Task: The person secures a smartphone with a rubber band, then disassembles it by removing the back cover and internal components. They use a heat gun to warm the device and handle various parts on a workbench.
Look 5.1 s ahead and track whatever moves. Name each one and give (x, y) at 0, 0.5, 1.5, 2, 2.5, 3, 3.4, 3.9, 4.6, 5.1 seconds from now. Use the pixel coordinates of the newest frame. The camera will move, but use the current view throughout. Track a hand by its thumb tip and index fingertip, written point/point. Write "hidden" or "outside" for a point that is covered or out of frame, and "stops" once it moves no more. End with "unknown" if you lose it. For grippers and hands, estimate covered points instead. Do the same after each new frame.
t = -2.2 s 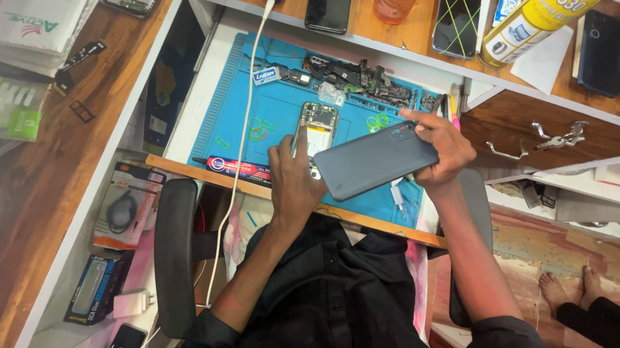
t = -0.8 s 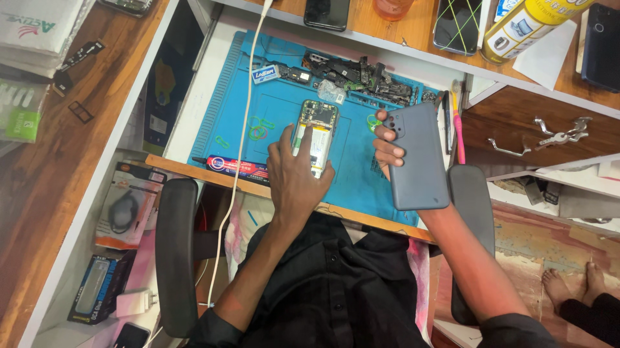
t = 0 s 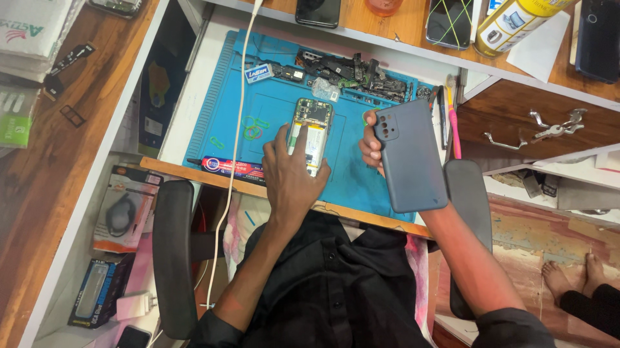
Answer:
dark blue-grey smartphone: (412, 157) (503, 130) outside outside outside outside outside outside hidden hidden
left hand: (323, 163)/(302, 125) (326, 165)/(306, 129) (326, 167)/(307, 131) (327, 166)/(309, 129) (327, 166)/(308, 130) (326, 166)/(307, 130) (325, 166)/(302, 130) (325, 169)/(294, 128) (310, 182)/(289, 136) (311, 185)/(289, 133)
right hand: (411, 116)/(377, 126) (506, 107)/(497, 108) outside unknown

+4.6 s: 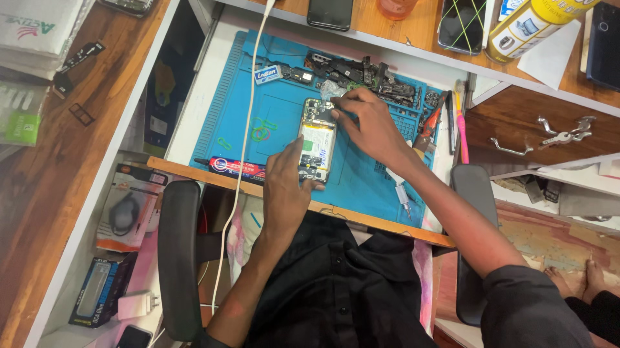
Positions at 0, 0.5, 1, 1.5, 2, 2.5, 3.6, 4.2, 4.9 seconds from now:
opened phone body with screen and battery: (317, 140) (320, 138) (358, 124) (362, 150) (355, 147) stops
hollow blue phone frame: hidden hidden (315, 144) (316, 143) (314, 141) (312, 139) (312, 140) (313, 138) (365, 150)
silver motherboard cover with black flap: hidden hidden (316, 120) (320, 119) (316, 118) (313, 116) (313, 118) (316, 118) (369, 124)
left hand: (319, 183)/(299, 137) (320, 186)/(299, 134) (322, 186)/(299, 136) (323, 185)/(311, 168) (317, 183)/(312, 173) (315, 179)/(309, 175) (314, 178)/(307, 176) (308, 172)/(304, 168) (333, 187)/(331, 184)
right hand: (334, 112)/(332, 100) (326, 123)/(340, 95) (367, 119)/(376, 85) (365, 144)/(380, 106) (354, 144)/(369, 103) (360, 143)/(377, 107) (365, 148)/(373, 121) (364, 139)/(363, 124) (379, 130)/(376, 99)

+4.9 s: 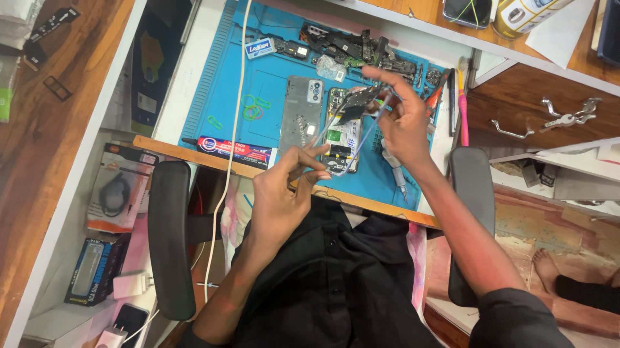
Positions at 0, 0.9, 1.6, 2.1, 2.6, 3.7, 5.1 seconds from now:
opened phone body with screen and battery: (343, 131) (343, 131) (342, 130) (359, 119) (351, 140) (328, 162) (327, 167)
hollow blue phone frame: (353, 130) (366, 162) (290, 157) (272, 157) stops
silver motherboard cover with black flap: (359, 102) (354, 137) (289, 132) (280, 128) stops
left hand: (320, 169)/(318, 166) (338, 158)/(332, 133) (284, 139)/(261, 109) (295, 150)/(276, 128) (340, 125)/(326, 99) (331, 126)/(338, 122) (333, 131)/(336, 126)
right hand: (372, 110)/(369, 76) (369, 122)/(355, 105) (322, 137)/(355, 106) (353, 129)/(364, 104) (358, 143)/(364, 120) (359, 168)/(350, 152) (358, 171)/(351, 154)

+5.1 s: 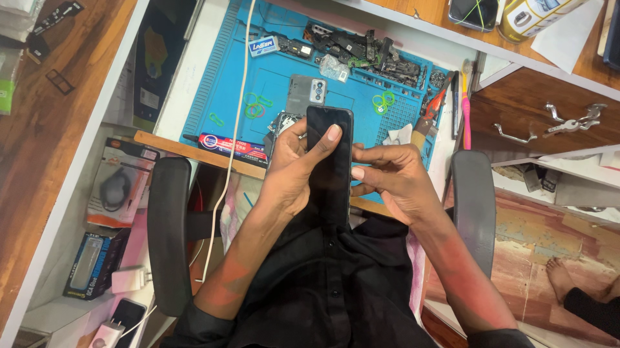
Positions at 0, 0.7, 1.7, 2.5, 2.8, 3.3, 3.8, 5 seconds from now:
opened phone body with screen and battery: (328, 166) (327, 167) (326, 167) (327, 166) (326, 166) (325, 167) (324, 157) (351, 135)
hollow blue phone frame: (273, 155) (273, 155) (273, 155) (273, 155) (273, 155) (273, 155) (273, 155) (252, 135)
left hand: (336, 131)/(339, 125) (335, 132)/(339, 127) (336, 134)/(339, 130) (336, 134)/(338, 131) (335, 136)/(337, 132) (331, 134)/(333, 132) (314, 119)/(327, 121) (291, 160)/(252, 106)
right hand: (359, 171)/(353, 154) (359, 172)/(355, 158) (359, 174)/(354, 158) (359, 173)/(354, 157) (358, 174)/(353, 159) (357, 175)/(351, 158) (348, 179)/(341, 139) (343, 168)/(349, 131)

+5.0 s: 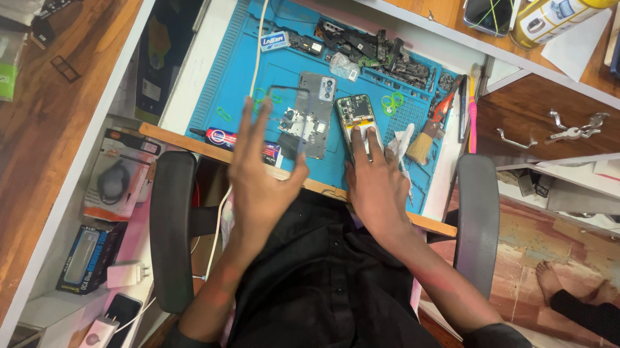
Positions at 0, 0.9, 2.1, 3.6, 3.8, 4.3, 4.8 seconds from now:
hollow blue phone frame: (283, 130) (253, 120) (313, 91) (319, 97) (320, 98) (338, 106) (340, 103)
silver motherboard cover with black flap: (295, 129) (304, 126) (361, 113) (356, 114) (353, 115) (358, 116) (360, 116)
left hand: (301, 157)/(265, 100) (273, 144)/(231, 92) (326, 115)/(312, 72) (327, 126)/(318, 82) (328, 126)/(318, 83) (336, 137)/(333, 85) (337, 135)/(334, 86)
right hand: (351, 167)/(359, 130) (303, 118)/(306, 103) (361, 103)/(364, 91) (363, 114)/(353, 103) (363, 118)/(350, 105) (369, 112)/(363, 91) (366, 109)/(359, 94)

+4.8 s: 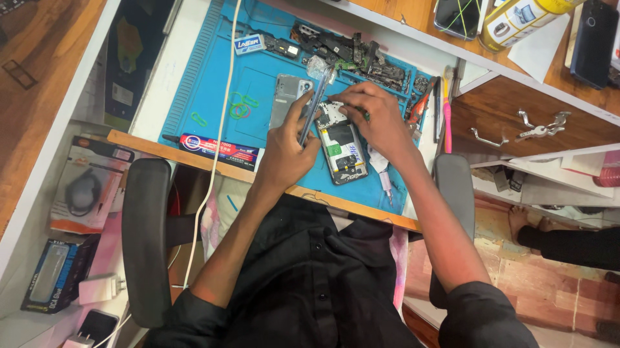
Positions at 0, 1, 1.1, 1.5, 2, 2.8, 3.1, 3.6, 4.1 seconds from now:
hollow blue phone frame: (315, 105) (312, 102) (311, 104) (309, 104) (309, 103) (292, 99) stops
silver motherboard cover with black flap: (334, 118) (331, 118) (331, 119) (349, 135) (352, 136) (328, 120) (330, 121) (338, 121) (332, 116)
left hand: (314, 137)/(309, 88) (316, 136)/(311, 94) (315, 137)/(311, 95) (314, 135)/(312, 99) (314, 132)/(309, 99) (301, 128)/(296, 93) (302, 127)/(298, 93) (306, 126)/(296, 89) (305, 128)/(295, 84)
right hand: (342, 110)/(334, 96) (337, 118)/(333, 98) (338, 119)/(336, 99) (348, 112)/(339, 100) (354, 111)/(329, 100) (332, 91)/(327, 77) (335, 112)/(330, 101) (333, 125)/(330, 110) (320, 117)/(326, 105)

